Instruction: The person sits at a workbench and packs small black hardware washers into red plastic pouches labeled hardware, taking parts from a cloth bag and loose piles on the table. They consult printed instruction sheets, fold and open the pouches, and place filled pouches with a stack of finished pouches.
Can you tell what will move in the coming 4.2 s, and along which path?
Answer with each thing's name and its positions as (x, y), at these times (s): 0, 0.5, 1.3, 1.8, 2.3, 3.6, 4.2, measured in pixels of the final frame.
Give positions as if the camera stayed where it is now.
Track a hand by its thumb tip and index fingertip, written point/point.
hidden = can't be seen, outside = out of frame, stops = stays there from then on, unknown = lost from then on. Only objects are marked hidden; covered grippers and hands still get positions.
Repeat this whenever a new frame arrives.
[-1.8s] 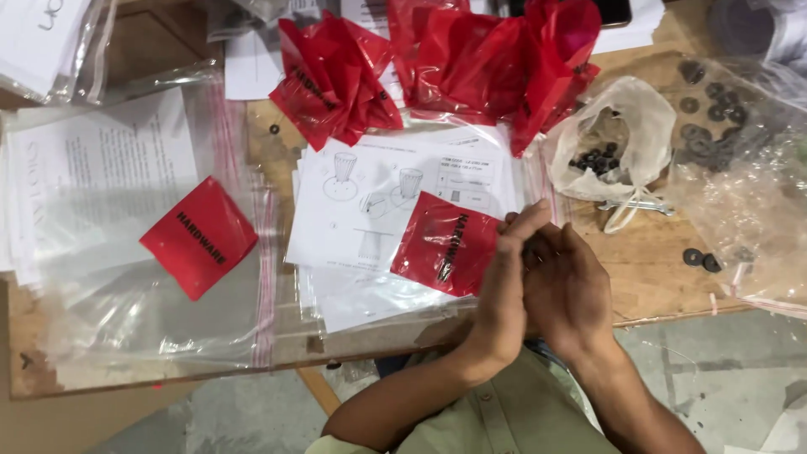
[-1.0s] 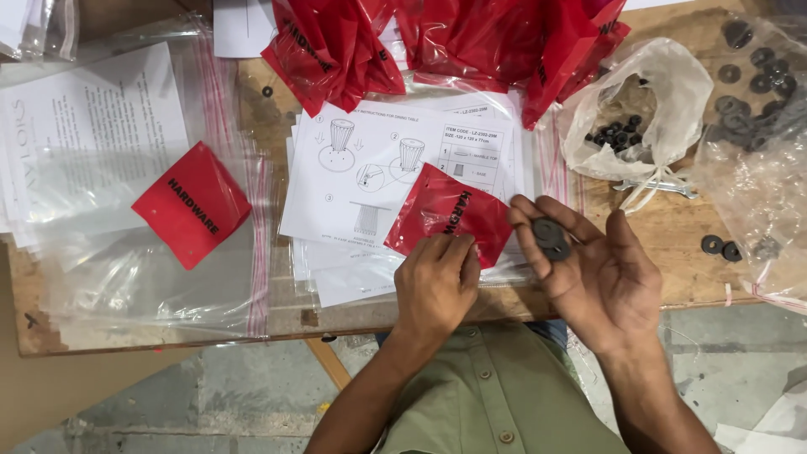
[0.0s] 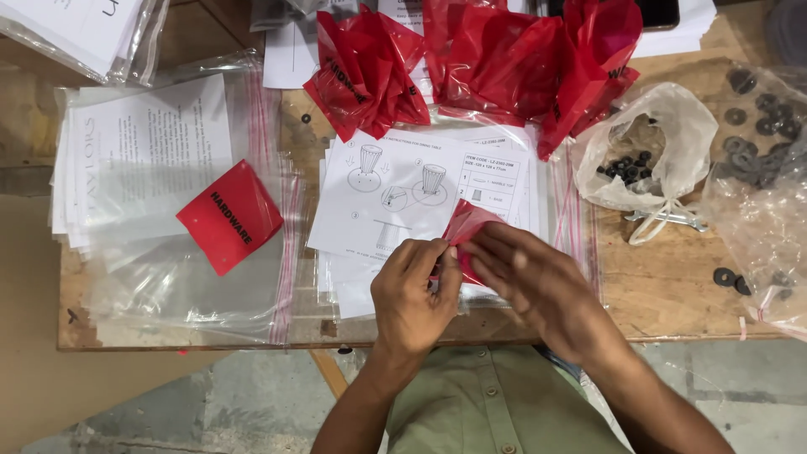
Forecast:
red hardware pouch: (469, 237) (460, 255) (317, 93) hidden hidden hidden hidden
red hardware pouch: (230, 217) (230, 217) (230, 217) (250, 205) (398, 225) (429, 204) (439, 202)
left hand: (450, 250)/(446, 241) (482, 300)/(453, 227) (277, 268)/(250, 256) (226, 220)/(226, 220) (421, 256)/(420, 244) (469, 236)/(422, 199) (456, 238)/(446, 207)
right hand: (537, 246)/(486, 235) (475, 262)/(467, 236) (323, 94)/(331, 86) (423, 193)/(417, 181) (438, 218)/(428, 230) (461, 233)/(462, 214) (642, 163)/(630, 143)

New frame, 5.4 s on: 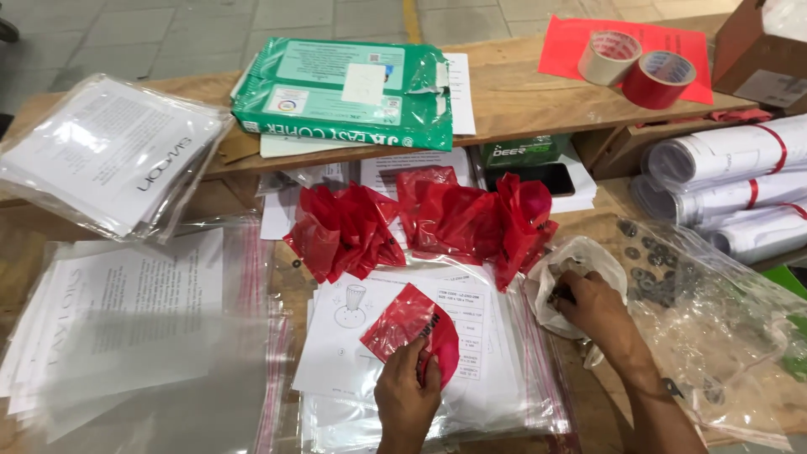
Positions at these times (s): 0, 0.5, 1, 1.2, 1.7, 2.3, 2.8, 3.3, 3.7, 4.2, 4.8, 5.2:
red hardware pouch: (411, 332) (418, 333) (415, 331) (417, 329) (403, 333) (403, 333) (403, 333) (403, 333) (403, 333) (403, 333) (414, 344) (423, 353)
handful of small black nuts: hidden hidden hidden hidden (477, 356) (480, 360) (479, 360) (483, 357) (495, 363) (492, 381) (478, 383) (475, 377)
left hand: (431, 359)/(421, 338) (437, 362)/(427, 341) (432, 364)/(423, 343) (440, 368)/(422, 338) (447, 340)/(480, 330) (440, 338)/(482, 327) (439, 339)/(480, 326) (434, 345)/(484, 317) (446, 354)/(436, 328) (427, 368)/(425, 363) (437, 370)/(425, 375) (453, 379)/(445, 374)
right hand: (558, 299)/(563, 282) (561, 299)/(567, 287) (560, 293)/(564, 280) (571, 284)/(571, 272) (505, 348)/(496, 321) (557, 287)/(555, 279) (513, 348)/(504, 332) (537, 334)/(504, 323) (530, 330)/(480, 339) (519, 350)/(475, 360) (505, 355)/(464, 365) (504, 351)/(472, 359)

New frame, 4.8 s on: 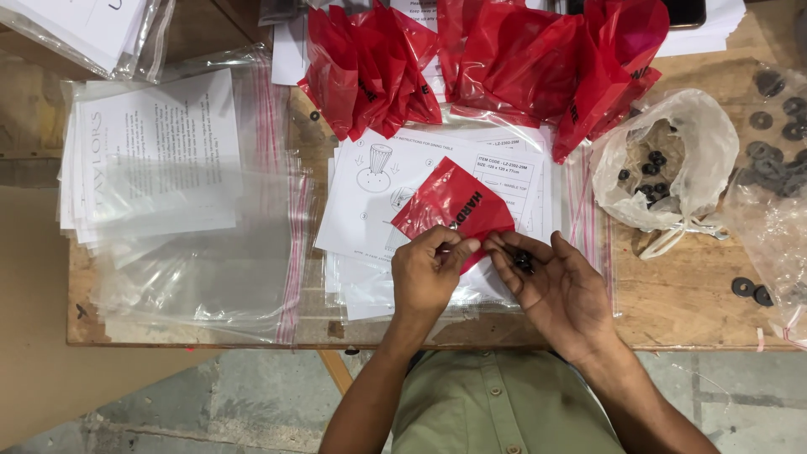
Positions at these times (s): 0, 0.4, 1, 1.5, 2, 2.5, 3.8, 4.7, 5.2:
red hardware pouch: (453, 211) (460, 225) (494, 231) (467, 229) (482, 220) (479, 220) (451, 227) (472, 233) (426, 224)
small silver wrench: (697, 228) (697, 228) (697, 228) (697, 228) (687, 260) (678, 289) hidden hidden hidden
left hand: (476, 241)/(461, 244) (492, 256)/(483, 249) (481, 244)/(471, 235) (445, 210)/(439, 209) (490, 229)/(482, 221) (491, 228)/(483, 223) (486, 251)/(481, 241) (504, 260)/(497, 251) (432, 243)/(423, 238)
right hand: (561, 235)/(508, 239) (561, 230)/(519, 235) (571, 213)/(480, 219) (582, 298)/(569, 277) (743, 246)/(752, 217) (684, 339)/(707, 302) (496, 283)/(498, 234) (535, 288)/(533, 238) (526, 302)/(521, 280)

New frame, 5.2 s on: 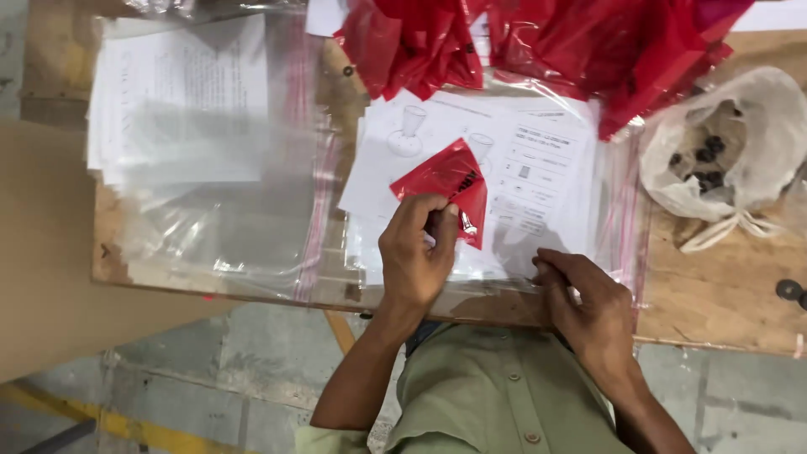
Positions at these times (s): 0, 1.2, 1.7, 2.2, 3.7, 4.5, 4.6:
red hardware pouch: (445, 189) (475, 169) (467, 167) (414, 193) stops
handful of black washers: hidden hidden hidden (528, 238) (538, 230) (531, 218) (531, 219)
left hand: (452, 208)/(442, 203) (489, 213)/(483, 201) (499, 227)/(501, 213) (489, 202)/(551, 185) (492, 205)/(555, 184) (472, 201)/(539, 174) (472, 202)/(540, 172)
right hand: (547, 274)/(543, 251) outside outside (579, 270)/(558, 228) (581, 214)/(552, 139) (559, 235)/(558, 202) (562, 240)/(552, 212)

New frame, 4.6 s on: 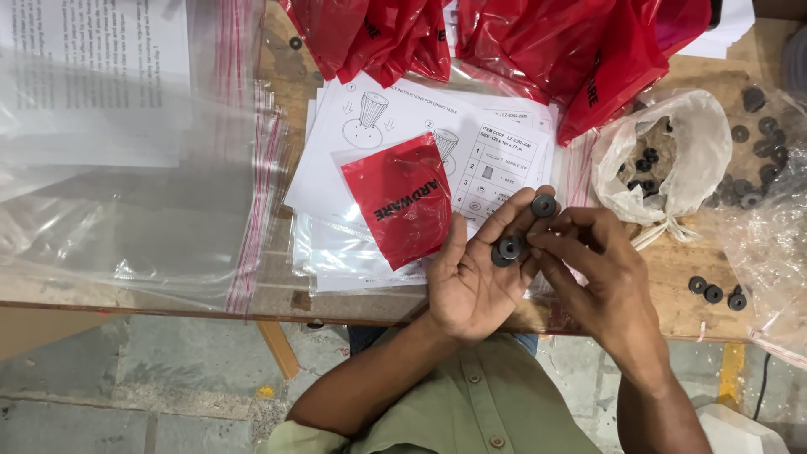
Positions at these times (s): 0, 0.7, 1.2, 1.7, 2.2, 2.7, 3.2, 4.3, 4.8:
red hardware pouch: (398, 201) (398, 201) (398, 201) (398, 201) (398, 201) (398, 201) (398, 201) (413, 240) (410, 230)
handful of black washers: (514, 240) (515, 239) (520, 233) (521, 227) (528, 222) (528, 229) hidden hidden hidden
left hand: (456, 215)/(527, 193) (457, 217)/(532, 196) (457, 216)/(529, 200) (452, 214)/(529, 191) (449, 216)/(526, 194) (458, 217)/(532, 194) (604, 273)/(604, 236) (382, 245)/(381, 221) (380, 245)/(376, 213)
right hand: (541, 263)/(536, 235) (527, 261)/(523, 224) (549, 239)/(545, 210) (554, 254)/(553, 230) (515, 279)/(519, 246) (621, 239)/(622, 205) (576, 265)/(536, 233) (492, 277)/(460, 244) (468, 242)/(444, 227)

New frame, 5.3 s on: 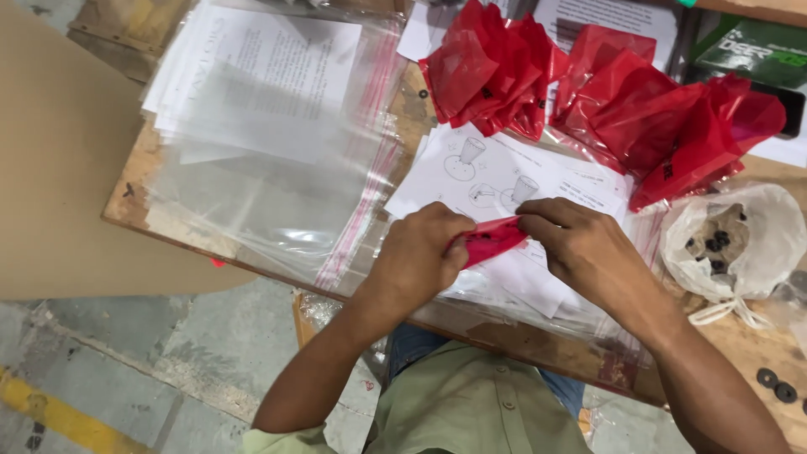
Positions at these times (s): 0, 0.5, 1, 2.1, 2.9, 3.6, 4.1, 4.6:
red hardware pouch: (489, 240) (500, 258) (463, 73) hidden hidden hidden hidden hidden
clear plastic bag of washers: (801, 264) (801, 264) (801, 264) (801, 264) outside outside outside outside
white bag of black nuts: (731, 242) (731, 242) (731, 242) (731, 242) (765, 247) (802, 253) (801, 256) (775, 253)
left hand: (461, 247)/(474, 225) (495, 279)/(491, 257) (454, 74)/(442, 62) (693, 363)/(745, 329) outside (773, 304)/outside (718, 308)/(805, 225) (702, 252)/(748, 245)
right hand: (555, 245)/(521, 219) (545, 236)/(535, 223) (545, 263)/(550, 227) (759, 439)/(768, 441) outside outside outside (774, 322)/outside

